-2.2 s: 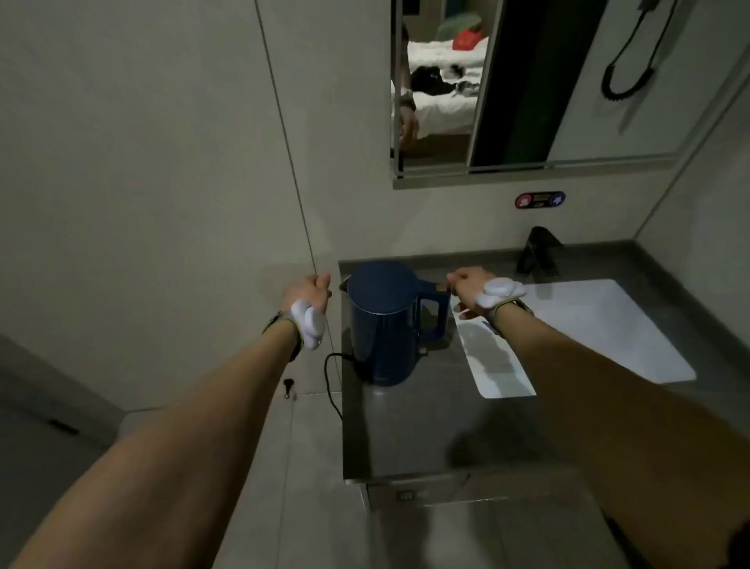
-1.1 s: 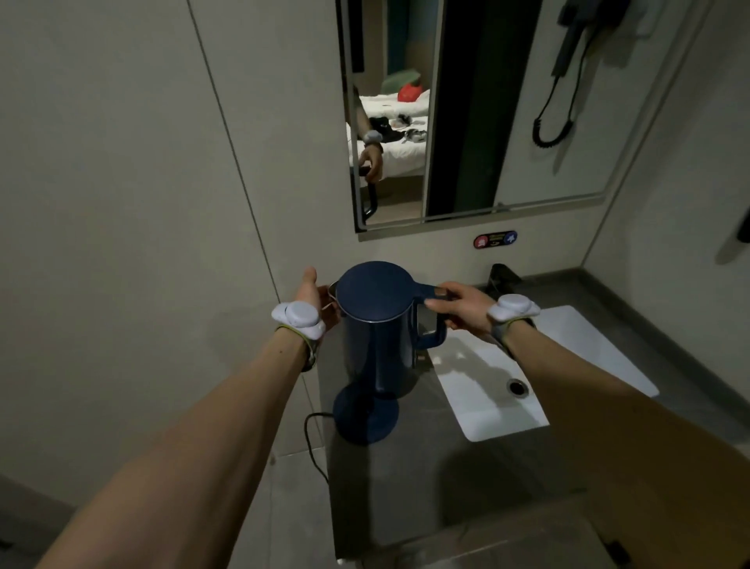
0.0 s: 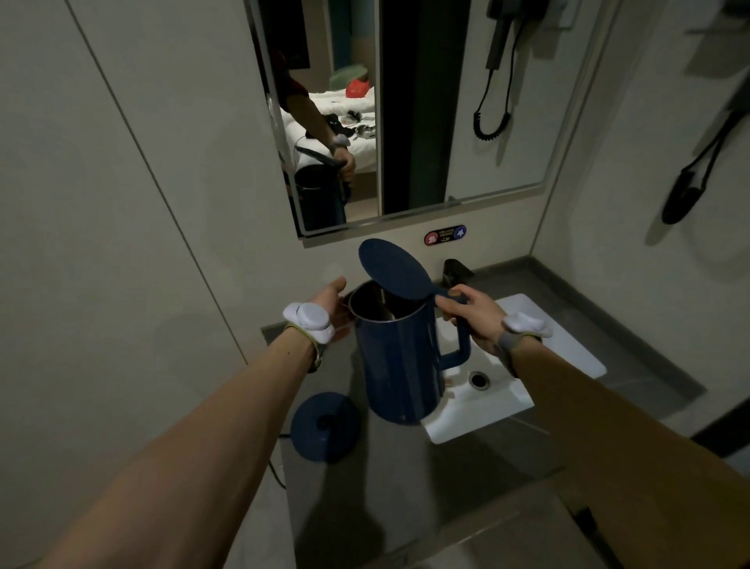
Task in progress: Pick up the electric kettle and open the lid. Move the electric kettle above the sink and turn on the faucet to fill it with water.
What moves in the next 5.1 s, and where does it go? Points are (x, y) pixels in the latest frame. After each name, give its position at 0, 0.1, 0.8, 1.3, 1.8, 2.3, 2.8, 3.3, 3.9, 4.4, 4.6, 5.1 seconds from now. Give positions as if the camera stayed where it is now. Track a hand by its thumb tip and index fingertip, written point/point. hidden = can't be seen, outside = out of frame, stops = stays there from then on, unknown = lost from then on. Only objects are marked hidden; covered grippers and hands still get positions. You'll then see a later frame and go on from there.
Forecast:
dark blue electric kettle: (398, 350) (409, 356) (485, 349) (486, 371) (477, 362) (471, 351) (476, 345) (473, 354) (475, 350) (476, 347) stops
left hand: (348, 282)/(360, 302) (358, 282)/(364, 300) (477, 213)/(473, 224) (442, 299)/(446, 326) (439, 298)/(437, 321) (424, 302)/(434, 321) (448, 269)/(447, 283) (462, 271)/(463, 264) (462, 269)/(463, 264) (460, 268)/(464, 268) (461, 267)/(463, 275) (463, 263)/(467, 265)
right hand: (436, 301)/(440, 307) (448, 301)/(451, 304) (497, 297)/(512, 299) (511, 311)/(518, 318) (505, 309)/(503, 320) (490, 313)/(492, 314) (492, 299)/(490, 306) (492, 307)/(486, 318) (494, 308)/(489, 311) (492, 308)/(493, 310) (494, 304)/(497, 305) (496, 301)/(496, 302)

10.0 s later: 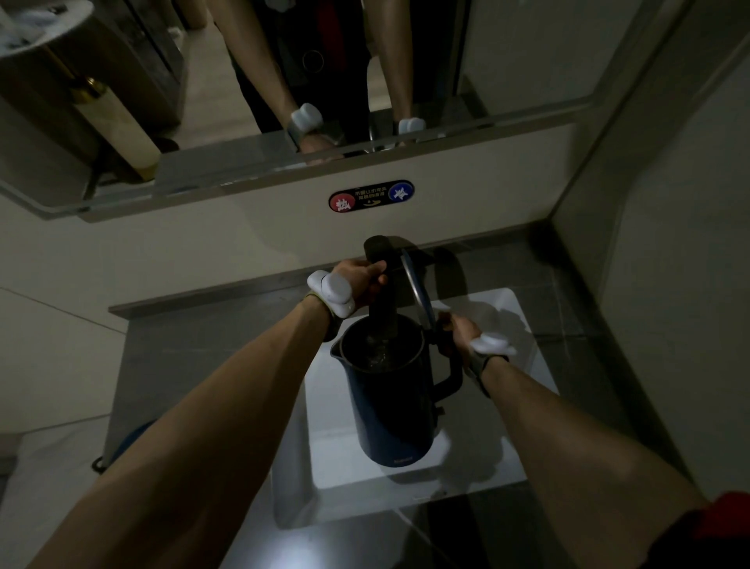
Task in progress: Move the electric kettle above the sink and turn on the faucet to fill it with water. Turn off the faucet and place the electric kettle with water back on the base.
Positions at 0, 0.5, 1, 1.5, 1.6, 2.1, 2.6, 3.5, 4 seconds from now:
dark blue electric kettle: (388, 389) (388, 390) (389, 392) (389, 393) (388, 395) (391, 422) (349, 423) (113, 475) (6, 501)
left hand: (383, 264)/(384, 275) (383, 264)/(382, 273) (389, 283)/(390, 292) (338, 307)/(355, 325) (326, 323)/(359, 336) (320, 348)/(364, 357) (265, 352)/(318, 353) outside/(45, 381) outside
right hand: (443, 316)/(442, 321) (444, 317)/(442, 320) (442, 319)/(442, 323) (436, 331)/(432, 332) (439, 331)/(433, 334) (450, 347)/(440, 358) (402, 344)/(392, 367) (111, 404)/(160, 381) outside/(64, 401)

